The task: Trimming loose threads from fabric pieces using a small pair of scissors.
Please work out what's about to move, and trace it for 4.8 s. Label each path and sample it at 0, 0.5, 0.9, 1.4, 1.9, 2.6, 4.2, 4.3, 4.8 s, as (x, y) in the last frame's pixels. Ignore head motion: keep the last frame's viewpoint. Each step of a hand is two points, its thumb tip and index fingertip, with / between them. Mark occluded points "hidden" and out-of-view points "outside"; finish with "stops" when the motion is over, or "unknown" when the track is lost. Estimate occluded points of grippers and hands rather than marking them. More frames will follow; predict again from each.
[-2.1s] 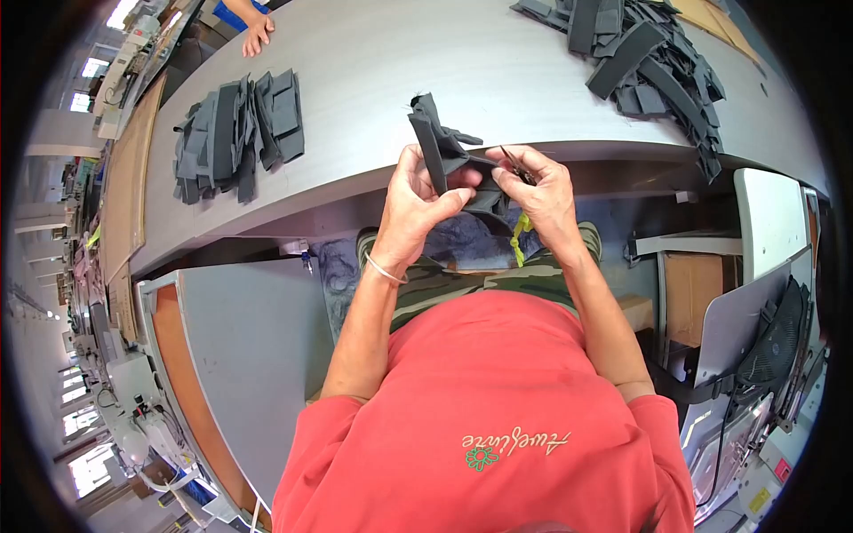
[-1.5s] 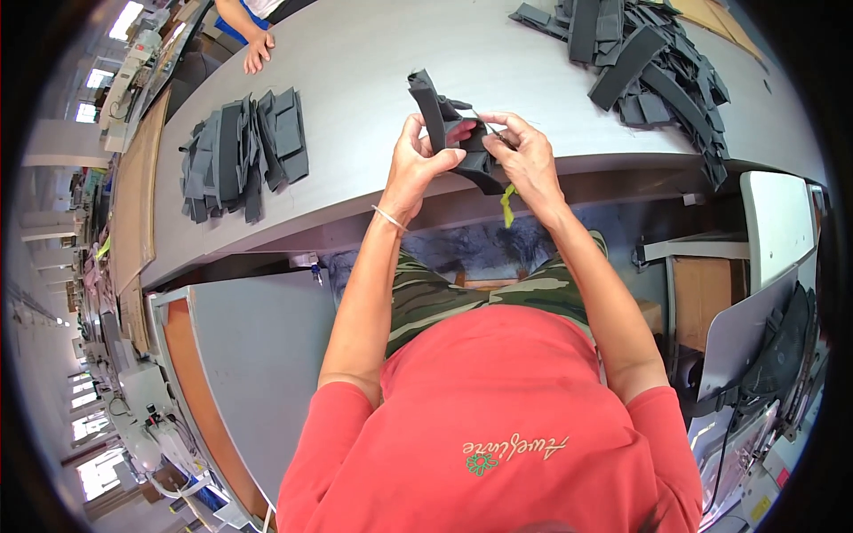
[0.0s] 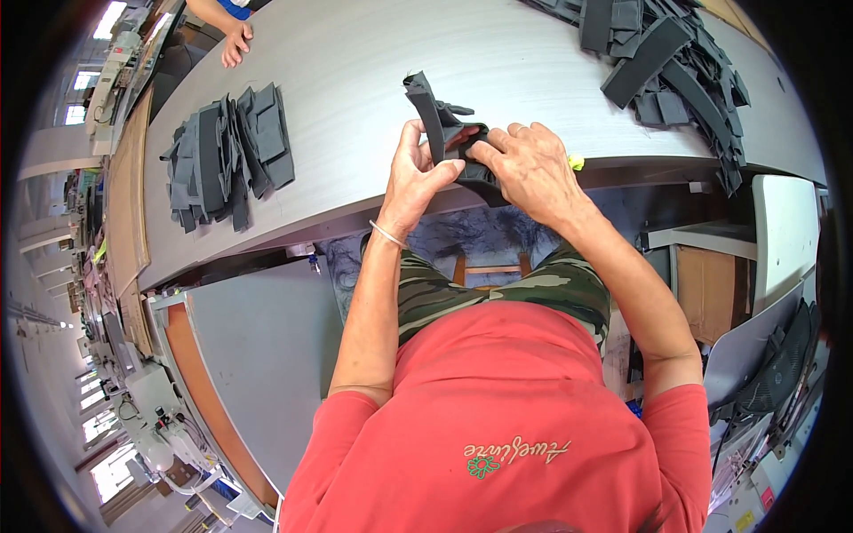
small thread snips with yellow-green ribbon: hidden (475, 150) (532, 180) (504, 191) (494, 204) (554, 204) (492, 197) (486, 197) (535, 181)
dark gray fabric strap piece: (444, 133) (440, 139) (427, 147) (441, 154) (457, 164) (463, 176) (446, 144) (450, 146) (478, 144)
left hand: (459, 161)/(442, 125) (459, 166)/(438, 130) (443, 183)/(413, 131) (462, 202)/(432, 150) (481, 220)/(450, 160) (480, 231)/(465, 164) (462, 185)/(442, 129) (467, 187)/(447, 126) (500, 204)/(470, 128)
right hand: (497, 163)/(484, 154) (490, 150)/(480, 140) (502, 179)/(493, 162) (497, 201)/(492, 198) (504, 209)/(494, 196) (531, 213)/(527, 225) (502, 209)/(504, 193) (486, 211)/(491, 181) (527, 181)/(518, 163)

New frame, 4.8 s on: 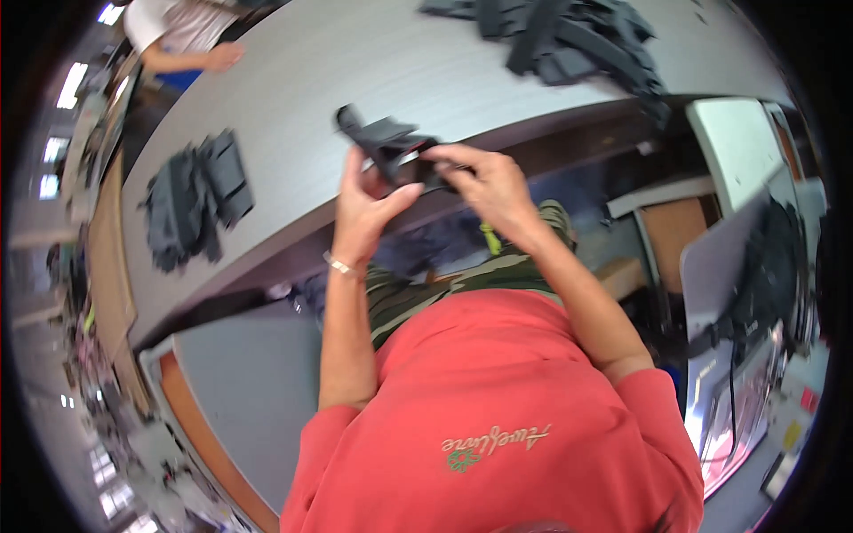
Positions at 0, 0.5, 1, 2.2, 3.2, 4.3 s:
small thread snips with yellow-green ribbon: (446, 165) (428, 185) (464, 179) hidden (473, 159) (404, 138)
dark gray fabric strap piece: (389, 147) (396, 163) (391, 166) (421, 167) (362, 167) (366, 167)
left hand: (418, 190)/(382, 136) (430, 205)/(394, 149) (414, 200)/(376, 147) (437, 201)/(407, 170) (375, 193)/(352, 149) (388, 184)/(349, 151)
right hand: (439, 166)/(429, 154) (433, 190)/(423, 176) (449, 187)/(441, 182) (444, 195)/(443, 184) (442, 180)/(438, 138) (390, 146)/(379, 127)

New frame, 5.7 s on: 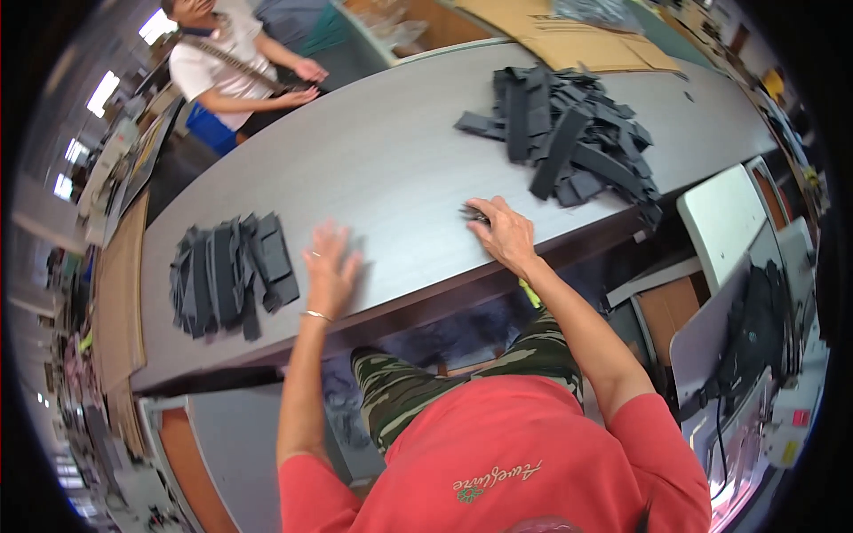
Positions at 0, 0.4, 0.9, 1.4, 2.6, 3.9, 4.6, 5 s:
small thread snips with yellow-green ribbon: (477, 216) (564, 160) (541, 173) hidden (507, 231) (457, 273) (453, 283) (457, 282)
dark gray fabric strap piece: (608, 169) (608, 169) (608, 169) (599, 170) (409, 237) (407, 275) (413, 281) (414, 281)
dark gray fabric strap piece: (558, 152) (558, 155) (543, 132) (522, 150) stops
left hand: (355, 258)/(343, 230) (396, 260)/(391, 237) (392, 255)/(391, 240) (398, 252)/(399, 240) (386, 224)/(419, 211) (376, 256)/(415, 238) (385, 260)/(421, 244) (385, 259)/(424, 244)
right hand: (474, 222)/(473, 203) (554, 160)/(569, 140) (542, 176)/(533, 152) (596, 188)/(601, 156) (506, 238)/(503, 219) (458, 281)/(448, 264) (454, 289)/(443, 273) (458, 288)/(448, 275)

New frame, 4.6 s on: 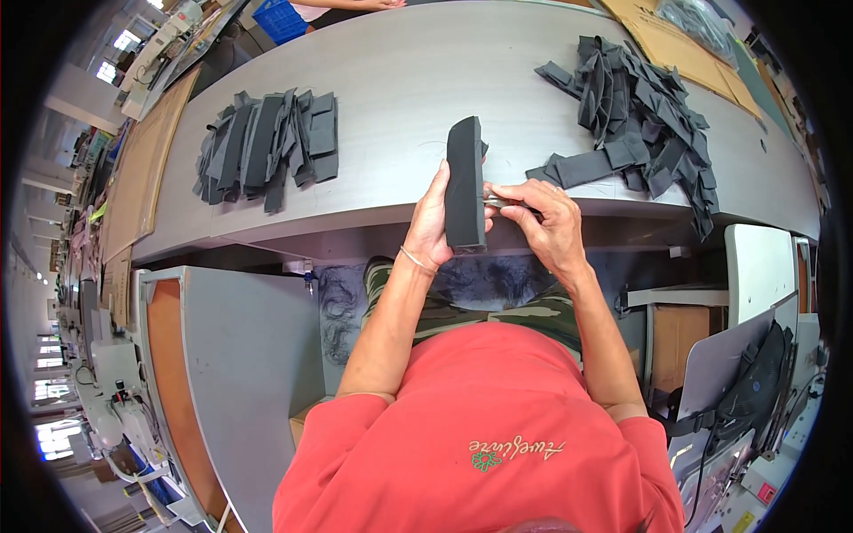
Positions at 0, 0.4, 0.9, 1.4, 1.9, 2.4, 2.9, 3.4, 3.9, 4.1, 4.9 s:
small thread snips with yellow-green ribbon: (504, 201) (507, 202) (509, 201) (488, 216) (527, 179) (531, 175) (499, 179) (525, 171) (541, 171) (578, 155) (537, 193)
dark gray fabric strap piece: (465, 184) (466, 184) (473, 184) (474, 180) (484, 197) (485, 204) (487, 208) (483, 233) (506, 216) (531, 182) (454, 156)
left hand: (438, 160)/(478, 158) (438, 159)/(481, 159) (449, 161)/(491, 188) (453, 165)/(483, 163) (459, 179)/(492, 188) (462, 185)/(493, 190) (475, 190)/(493, 189) (491, 214)/(502, 206) (492, 203)/(496, 149) (479, 442)/(624, 327) (482, 178)/(475, 151)
right hand: (503, 208)/(497, 188) (507, 209)/(501, 192) (512, 206)/(507, 191) (494, 222)/(491, 205) (516, 180)/(520, 166) (524, 176)/(525, 164) (504, 183)/(502, 167) (512, 182)/(505, 140) (514, 184)/(511, 177) (547, 157)/(546, 138) (507, 194)/(504, 182)

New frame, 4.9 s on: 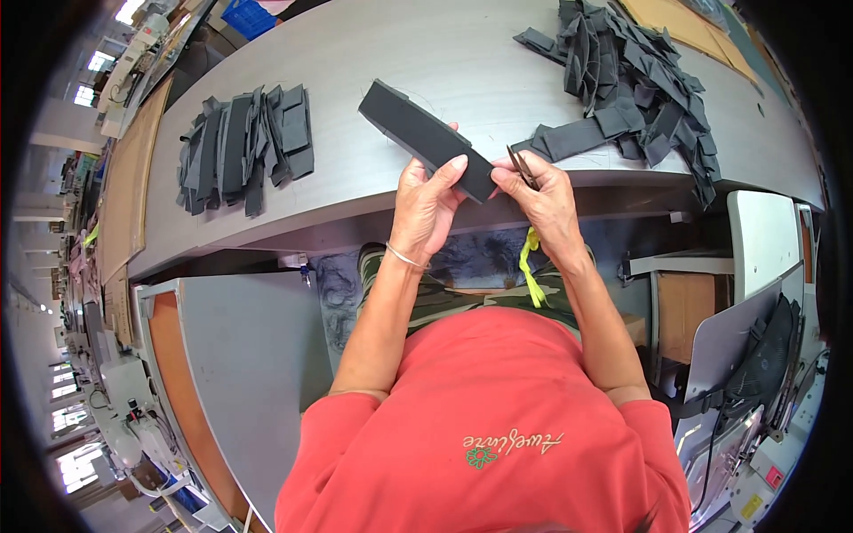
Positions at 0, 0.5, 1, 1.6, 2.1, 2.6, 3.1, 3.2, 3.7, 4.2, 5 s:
small thread snips with yellow-green ribbon: (522, 169) (509, 172) (510, 171) (535, 172) (507, 172) (534, 102) (489, 92) (488, 86) (506, 89) (492, 170) (484, 178)
dark gray fabric strap piece: (426, 139) (409, 145) (413, 146) (446, 151) (427, 153) (488, 183) (489, 196) (488, 191) (467, 182) (453, 197) (451, 187)
left hand: (461, 158)/(453, 129) (441, 164)/(428, 128) (445, 166)/(429, 130) (394, 154)/(399, 129) (362, 143)/(408, 141) (449, 222)/(464, 177) (478, 204)/(467, 153) (479, 215)/(473, 163) (468, 183)/(462, 153) (457, 172)/(441, 145) (447, 174)/(454, 167)
right hand: (490, 173)/(486, 160) (517, 168)/(504, 160) (511, 177)/(495, 173) (513, 184)/(518, 180) (491, 190)/(493, 183) (529, 109)/(513, 103) (478, 108)/(458, 96) (473, 104)/(456, 94) (470, 107)/(462, 99) (489, 166)/(465, 151) (471, 194)/(464, 167)

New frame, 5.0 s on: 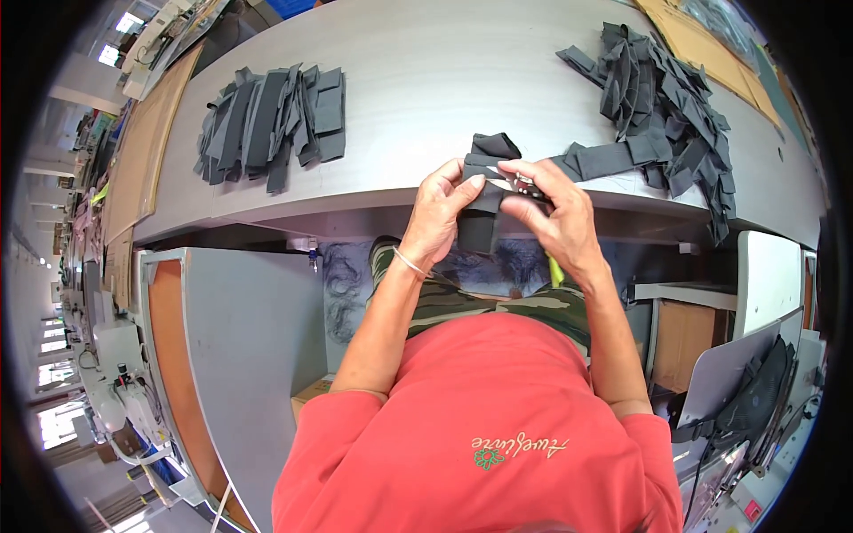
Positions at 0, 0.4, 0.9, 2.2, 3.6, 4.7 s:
small thread snips with yellow-green ribbon: (520, 187) (503, 183) (510, 181) (533, 189) (523, 183) (540, 191)
dark gray fabric strap piece: (485, 191) (493, 191) (498, 192) (496, 190) (494, 214) (466, 169)
left hand: (484, 177)/(491, 172) (495, 192)/(498, 182) (499, 195)/(503, 184) (494, 195)/(507, 183) (489, 201)/(484, 191) (447, 184)/(470, 178)
right hand: (506, 200)/(503, 173) (513, 186)/(507, 172) (522, 189)/(515, 174) (546, 195)/(539, 181) (506, 193)/(505, 183) (525, 197)/(523, 172)

